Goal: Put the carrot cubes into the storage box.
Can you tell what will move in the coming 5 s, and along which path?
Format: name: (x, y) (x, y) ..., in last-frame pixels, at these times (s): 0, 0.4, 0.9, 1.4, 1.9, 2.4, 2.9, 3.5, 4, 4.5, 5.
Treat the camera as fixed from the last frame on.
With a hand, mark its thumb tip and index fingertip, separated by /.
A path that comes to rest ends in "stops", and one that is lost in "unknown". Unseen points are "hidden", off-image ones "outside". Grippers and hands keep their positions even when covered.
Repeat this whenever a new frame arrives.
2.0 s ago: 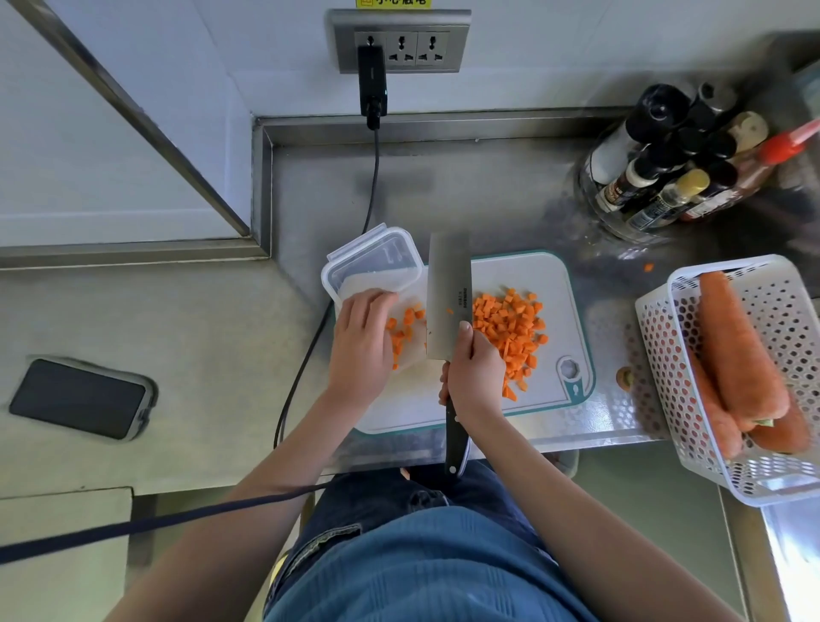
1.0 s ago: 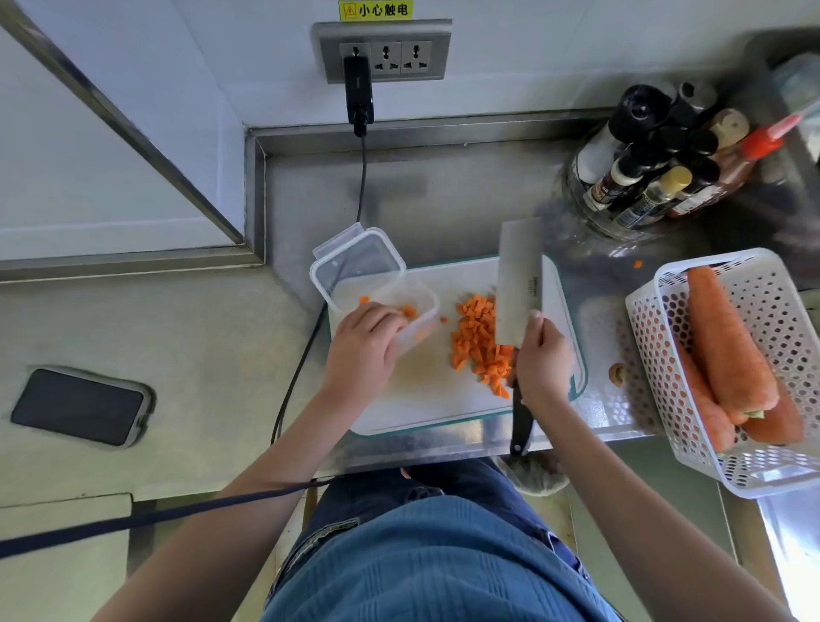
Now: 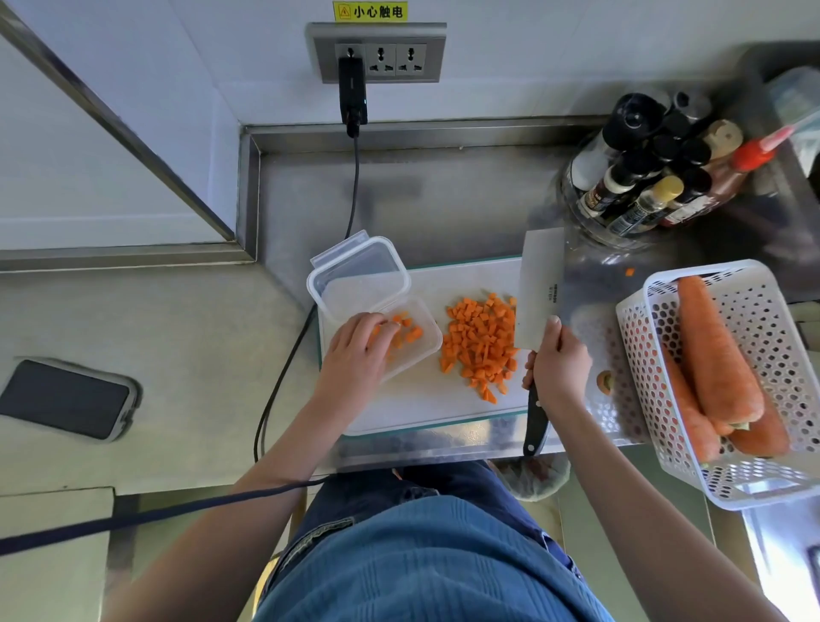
cleaver with black handle: (539, 303) (562, 321) (535, 343) (523, 349) (530, 315) (404, 288) (428, 334) (456, 325) (451, 329) stops
pile of diced carrot cubes: (480, 340) (480, 340) (493, 332) (499, 326) (510, 297) (388, 280) (416, 326) (422, 332) (421, 339) (412, 348) (412, 348)
left hand: (380, 341)/(392, 323) (379, 314)/(383, 300) (510, 367)/(479, 316) (522, 327)/(517, 315) (524, 291)/(527, 273) (398, 271)/(401, 254) (419, 322)/(421, 310) (423, 338)/(429, 307) (431, 348)/(433, 315) (429, 339)/(425, 313) (416, 338)/(404, 306)
right hand: (556, 319)/(537, 346) (581, 330)/(567, 359) (551, 351)/(538, 382) (536, 360)/(528, 385) (540, 332)/(525, 364) (421, 309)/(409, 342) (447, 351)/(435, 379) (474, 344)/(460, 371) (467, 345)/(455, 373) stops

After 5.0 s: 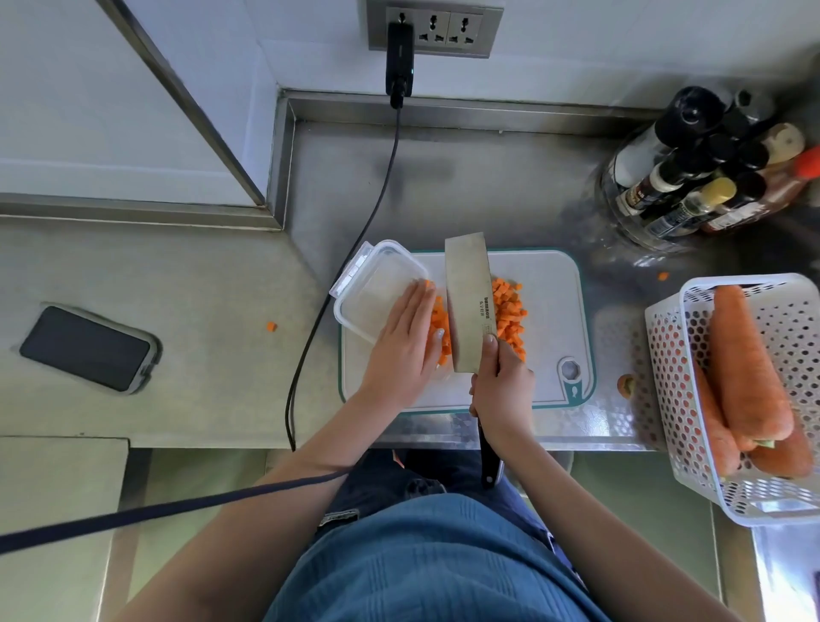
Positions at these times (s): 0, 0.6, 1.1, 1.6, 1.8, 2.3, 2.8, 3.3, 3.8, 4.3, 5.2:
cleaver with black handle: (471, 317) (474, 315) (473, 314) (467, 314) (500, 305) (593, 342) (561, 359) (565, 378) (539, 400) (524, 375) (472, 313)
clear plastic storage box with hinged lid: (419, 317) (419, 317) (419, 317) (419, 317) (419, 317) (408, 293) (365, 293) (416, 303) stops
pile of diced carrot cubes: (439, 331) (439, 331) (439, 331) (439, 331) (439, 331) (439, 331) (439, 331) (439, 331) (507, 346) (513, 346) (462, 309)
left hand: (441, 322)/(430, 288) (434, 307)/(434, 281) (422, 346)/(434, 328) (422, 354)/(439, 328) (446, 391)/(455, 353) (403, 344)/(428, 322) (368, 351)/(397, 320) (451, 349)/(452, 328) (527, 303)/(521, 261) (535, 360)/(537, 340) (470, 297)/(468, 297)
right hand: (488, 332)/(478, 365) (493, 336)/(477, 361) (491, 334)/(477, 363) (485, 333)/(469, 360) (516, 328)/(496, 353) (610, 359)/(587, 389) (574, 375)/(549, 403) (574, 395)/(546, 421) (544, 425)/(509, 436) (520, 399)/(488, 400) (477, 342)/(451, 366)

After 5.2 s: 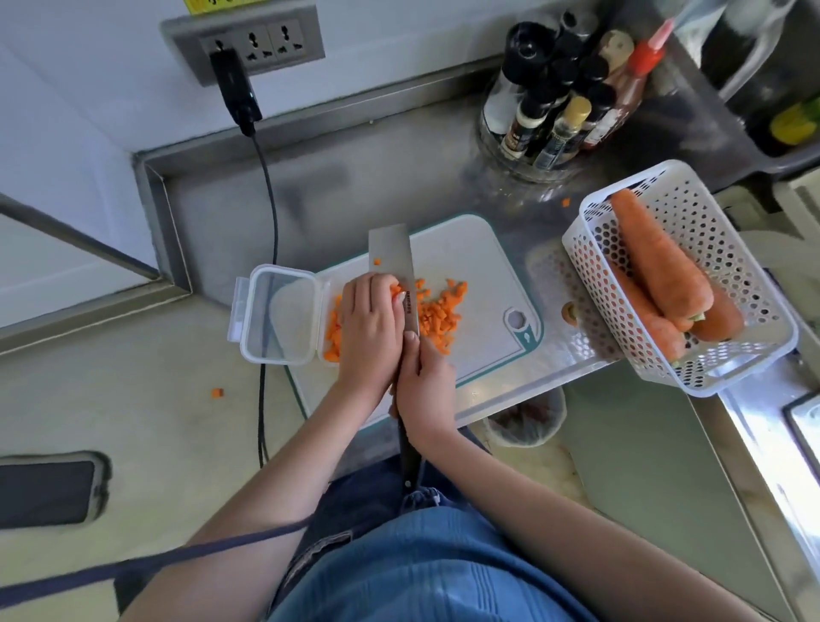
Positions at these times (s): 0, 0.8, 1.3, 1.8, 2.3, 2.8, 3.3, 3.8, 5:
cleaver with black handle: (398, 304) (395, 322) (384, 321) (462, 275) (446, 282) (512, 290) (510, 330) (481, 350) (370, 318)
pile of diced carrot cubes: (384, 305) (429, 317) (429, 317) (429, 317) (434, 315) (441, 321) (444, 321) (445, 321) (359, 295)
left hand: (391, 289)/(390, 290) (350, 298)/(348, 284) (383, 308)/(374, 278) (377, 309)/(363, 281) (416, 365)/(415, 333) (431, 325)/(409, 294) (441, 321)/(430, 300) (442, 312)/(422, 291) (367, 297)/(363, 265)
right hand: (414, 330)/(398, 361) (415, 334)/(402, 363) (409, 331)/(404, 364) (481, 287)/(472, 316) (494, 308)/(498, 308) (530, 305)/(527, 334) (525, 341)/(510, 375) (496, 362)/(480, 396) (387, 335)/(370, 363)

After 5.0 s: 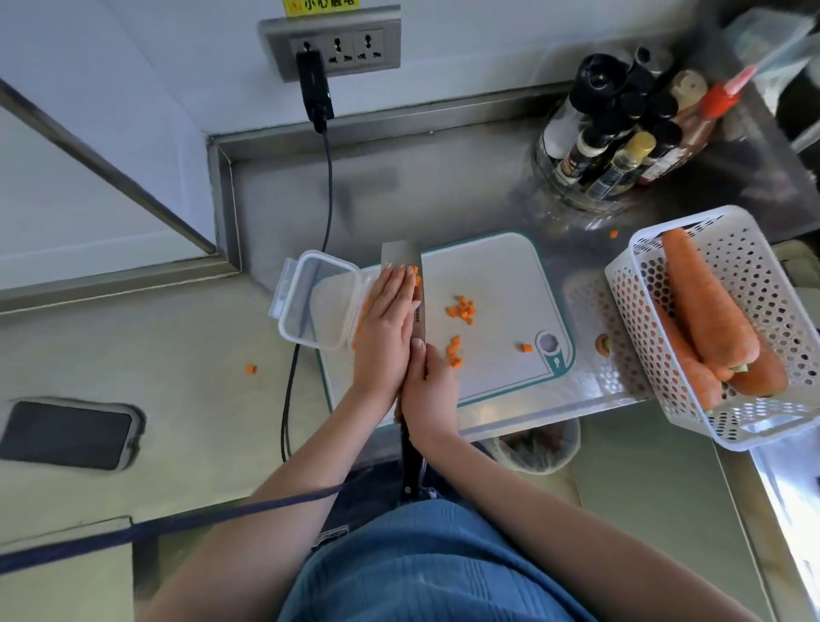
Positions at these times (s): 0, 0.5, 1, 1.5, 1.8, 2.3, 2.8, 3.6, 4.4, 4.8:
cleaver with black handle: (407, 321) (414, 320) (408, 322) (424, 310) (554, 323) (537, 350) (535, 349) (496, 308) (459, 358) (471, 341)
pile of diced carrot cubes: (402, 296) (384, 311) (379, 320) stops
left hand: (408, 299)/(407, 269) (384, 300)/(385, 288) (385, 310)/(406, 277) (376, 336)/(386, 301) (439, 364)/(461, 333) (442, 362)/(442, 353) (449, 346)/(447, 337) (448, 363)/(451, 326) (465, 340)/(449, 306) (485, 326)/(472, 292)
right hand: (422, 339)/(401, 364) (431, 336)/(417, 366) (424, 337)/(415, 369) (442, 325)/(426, 349) (561, 341)/(541, 367) (554, 366)/(534, 391) (550, 363)/(531, 390) (513, 313)/(510, 344) (477, 379)/(460, 402) (482, 370)/(468, 389)

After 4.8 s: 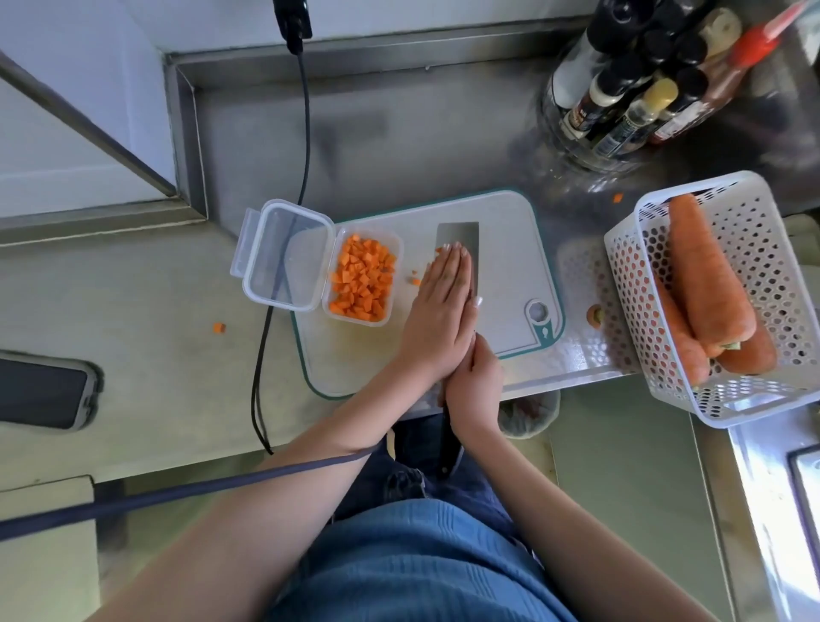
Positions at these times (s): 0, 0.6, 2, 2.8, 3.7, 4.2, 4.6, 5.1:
cleaver with black handle: (459, 307) (399, 286) (432, 322) (385, 273) (421, 275) (464, 274) (461, 275) (458, 273)
pile of diced carrot cubes: (361, 277) (361, 277) (361, 277) (361, 277) (361, 277) (361, 277) (347, 285) (349, 278)
left hand: (475, 291)/(463, 254) (380, 276)/(357, 233) (436, 319)/(403, 282) (387, 261)/(359, 218) (363, 315)/(350, 278) (355, 337)/(321, 297) (363, 340)/(295, 315) (383, 310)/(289, 262)
right hand: (469, 337)/(452, 357) (422, 303)/(406, 338) (451, 348)/(437, 372) (411, 296)/(394, 331) (445, 286)/(433, 324) (488, 280)/(483, 305) (483, 276)/(489, 293) (478, 268)/(484, 274)

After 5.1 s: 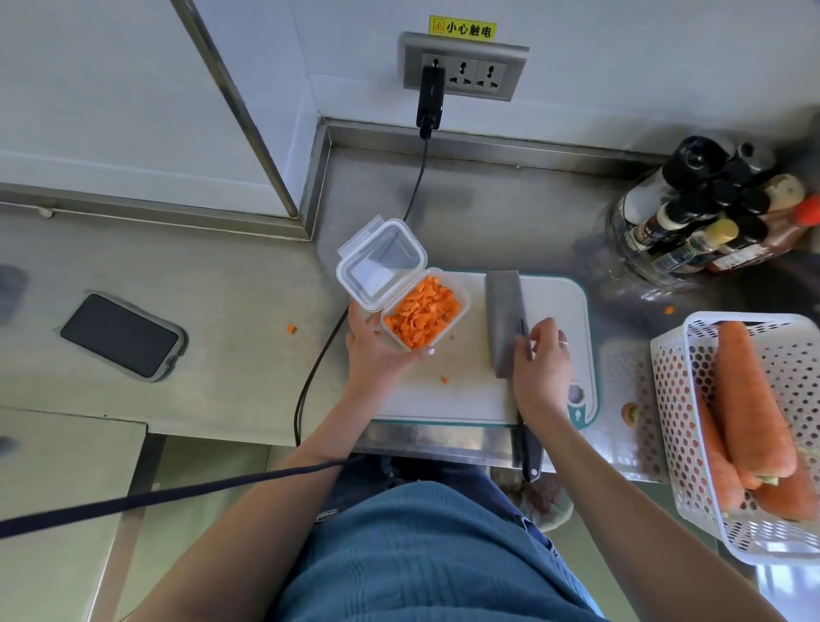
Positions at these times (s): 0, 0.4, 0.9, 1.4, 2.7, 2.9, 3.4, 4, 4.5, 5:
clear plastic storage box with hinged lid: (416, 304) (437, 314) (430, 327) (435, 294) (484, 261) (487, 235) (479, 200) (467, 217) (466, 232) (459, 233)
pile of diced carrot cubes: (423, 313) (435, 315) (431, 325) (437, 297) (491, 289) (499, 265) (482, 203) (463, 225) (465, 247) (461, 234)
left hand: (437, 350)/(369, 289) (413, 344)/(408, 293) (414, 370)/(400, 291) (436, 276)/(436, 279) (508, 305)/(457, 214) (548, 307)/(467, 185) (508, 183)/(461, 106) (472, 190)/(438, 153) (439, 132)/(443, 152) (441, 233)/(432, 220)
right hand: (526, 337)/(531, 343) (440, 294)/(443, 292) (433, 369)/(441, 290) (437, 342)/(444, 246) (563, 224)/(539, 185) (592, 178)/(553, 213) (507, 144)/(477, 171) (476, 170)/(495, 177) (495, 169)/(503, 198) (484, 218)/(484, 208)

